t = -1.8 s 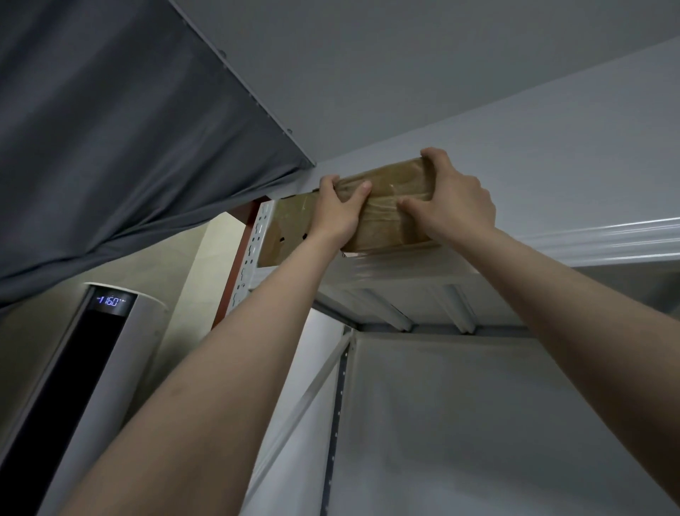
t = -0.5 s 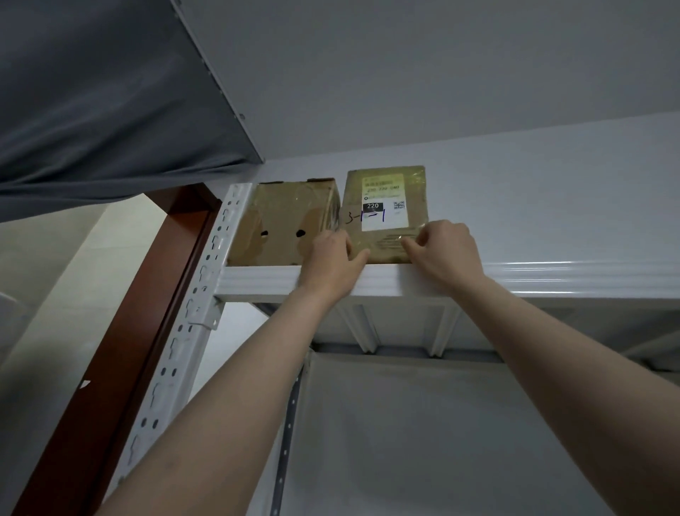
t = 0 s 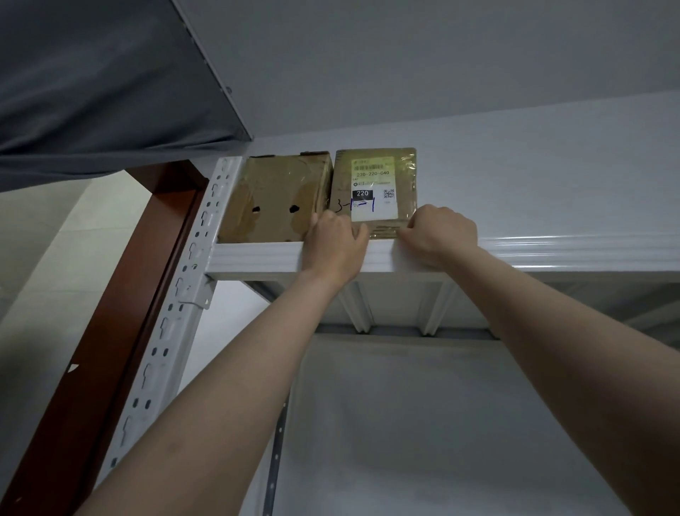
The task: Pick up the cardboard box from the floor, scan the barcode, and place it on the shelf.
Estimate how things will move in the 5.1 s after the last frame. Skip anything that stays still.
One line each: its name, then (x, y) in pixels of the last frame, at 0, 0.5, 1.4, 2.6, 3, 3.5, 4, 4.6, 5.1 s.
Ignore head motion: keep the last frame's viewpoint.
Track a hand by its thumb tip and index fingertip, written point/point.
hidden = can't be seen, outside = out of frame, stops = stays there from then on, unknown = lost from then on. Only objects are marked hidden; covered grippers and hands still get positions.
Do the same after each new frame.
left hand: (356, 217)/(349, 236) (533, 264)/(526, 263) unknown
right hand: (409, 221)/(417, 226) (575, 266)/(560, 268) unknown

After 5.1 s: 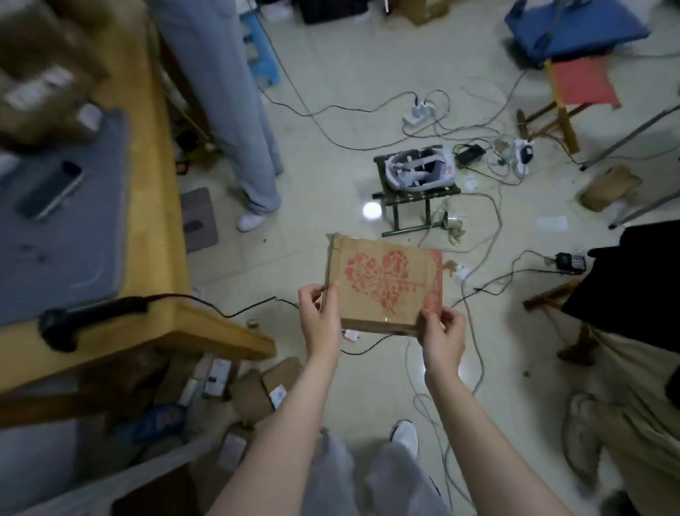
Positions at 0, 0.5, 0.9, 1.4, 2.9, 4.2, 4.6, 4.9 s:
cardboard box with red print: (384, 285) (162, 364) outside outside outside outside outside outside
black corded barcode scanner: (85, 320) (85, 320) hidden hidden outside (24, 329) (48, 329) (28, 332)
left hand: (334, 284)/(329, 289) outside/(41, 389) outside outside outside outside outside outside
right hand: (426, 307)/(432, 307) (258, 307)/(231, 314) outside outside outside (92, 325)/(82, 330) (96, 323)/(97, 319) (78, 335)/(70, 304)

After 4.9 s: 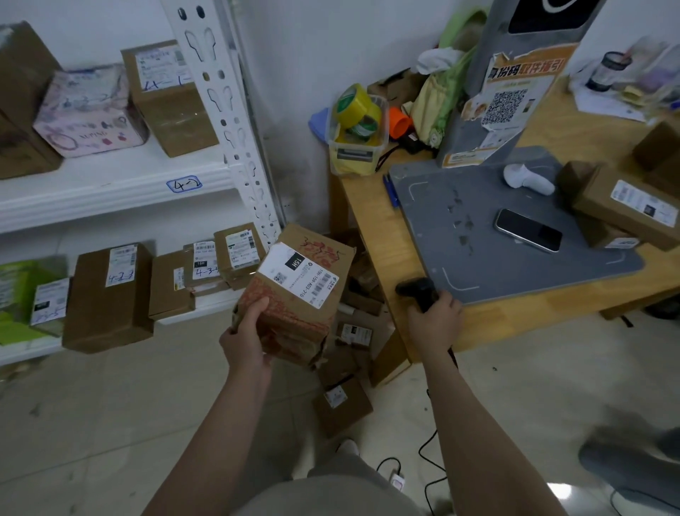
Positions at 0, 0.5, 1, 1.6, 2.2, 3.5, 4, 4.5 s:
cardboard box with red print: (296, 294) (179, 256) outside hidden hidden hidden hidden hidden
left hand: (272, 297)/(259, 306) (131, 272)/(140, 277) outside unknown
right hand: (414, 310)/(437, 295) (275, 254)/(302, 227) outside unknown

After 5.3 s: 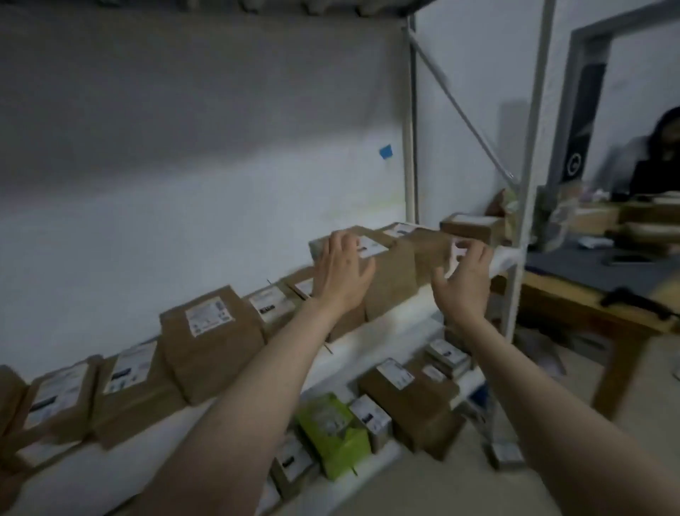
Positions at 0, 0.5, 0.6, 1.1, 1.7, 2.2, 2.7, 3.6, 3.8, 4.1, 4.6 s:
flat plain cardboard box with white label: hidden hidden hidden (602, 497) (602, 497) (602, 497) (609, 494) (630, 306) (639, 267) (637, 243) (645, 235)
left hand: (370, 253)/(355, 244) (551, 407)/(527, 393) (557, 413)/(533, 401) (570, 388)/(548, 379) (583, 432)/(568, 425) (587, 493)/(573, 493) (595, 491)/(584, 487) (635, 322)/(602, 319) (645, 291)/(612, 290) (607, 241)/(592, 249) (599, 240)/(594, 241)
right hand: (439, 265)/(461, 246) (631, 440)/(642, 426) (643, 452)/(655, 440) (636, 429)/(655, 431) (632, 463)/(647, 466) (629, 511)/outside (626, 512)/(625, 515) (668, 325)/outside (666, 289)/(665, 294) outside outside

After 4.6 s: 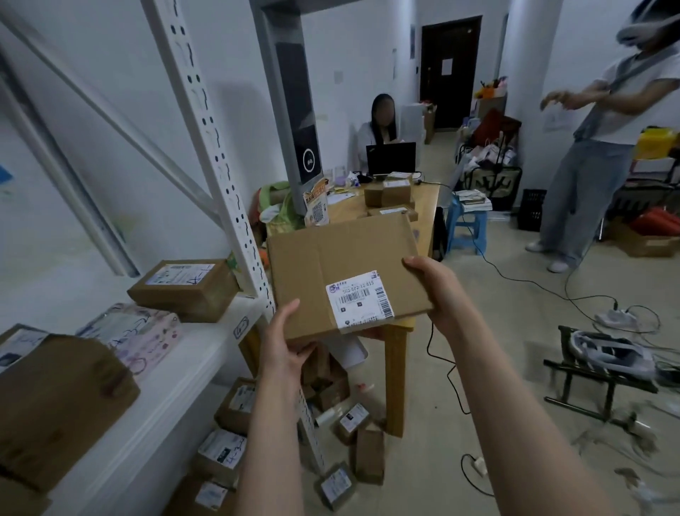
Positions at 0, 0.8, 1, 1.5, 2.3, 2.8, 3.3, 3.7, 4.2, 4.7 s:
flat plain cardboard box with white label: (348, 277) (346, 274) (346, 275) (320, 275) (334, 285) (316, 284) (312, 282) (313, 283) (313, 295) (333, 286)
black corded barcode scanner: hidden hidden hidden (381, 289) (375, 304) (360, 271) (348, 274) (349, 278) (355, 278) (371, 300)
left hand: (300, 301)/(298, 298) (333, 281)/(322, 293) (337, 282)/(325, 294) (326, 279)/(308, 299) (340, 287)/(328, 302) (330, 289)/(315, 306) (331, 286)/(308, 309) (330, 288)/(306, 312) (328, 295)/(312, 318) (344, 286)/(331, 303)
right hand: (401, 261)/(394, 265) (392, 266)/(384, 274) (393, 268)/(386, 275) (388, 276)/(390, 273) (388, 301)/(387, 305) (368, 276)/(373, 273) (359, 275)/(368, 278) (360, 279)/(365, 278) (366, 279)/(367, 276) (387, 299)/(382, 300)

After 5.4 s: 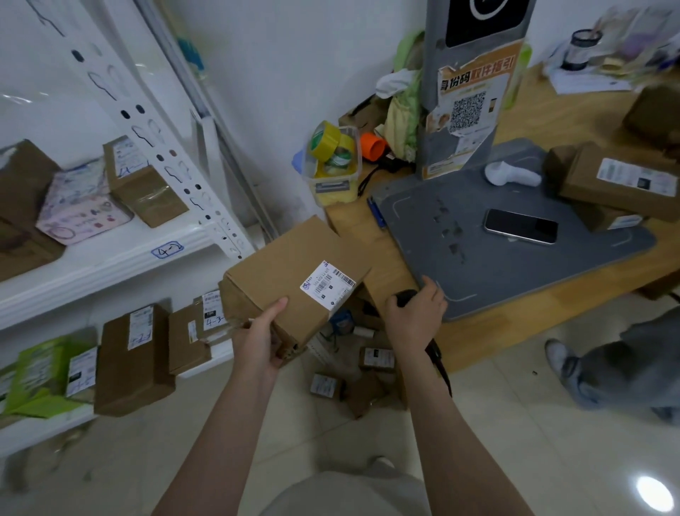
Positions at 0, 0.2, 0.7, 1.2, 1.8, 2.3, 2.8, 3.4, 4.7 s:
flat plain cardboard box with white label: (296, 284) (270, 285) outside hidden hidden hidden hidden hidden hidden
black corded barcode scanner: (410, 302) (415, 320) (415, 320) hidden hidden hidden hidden hidden hidden
left hand: (288, 297)/(273, 300) (242, 292)/(232, 295) outside unknown
right hand: (394, 298)/(424, 279) (349, 261)/(363, 249) (75, 296)/(102, 289) outside unknown

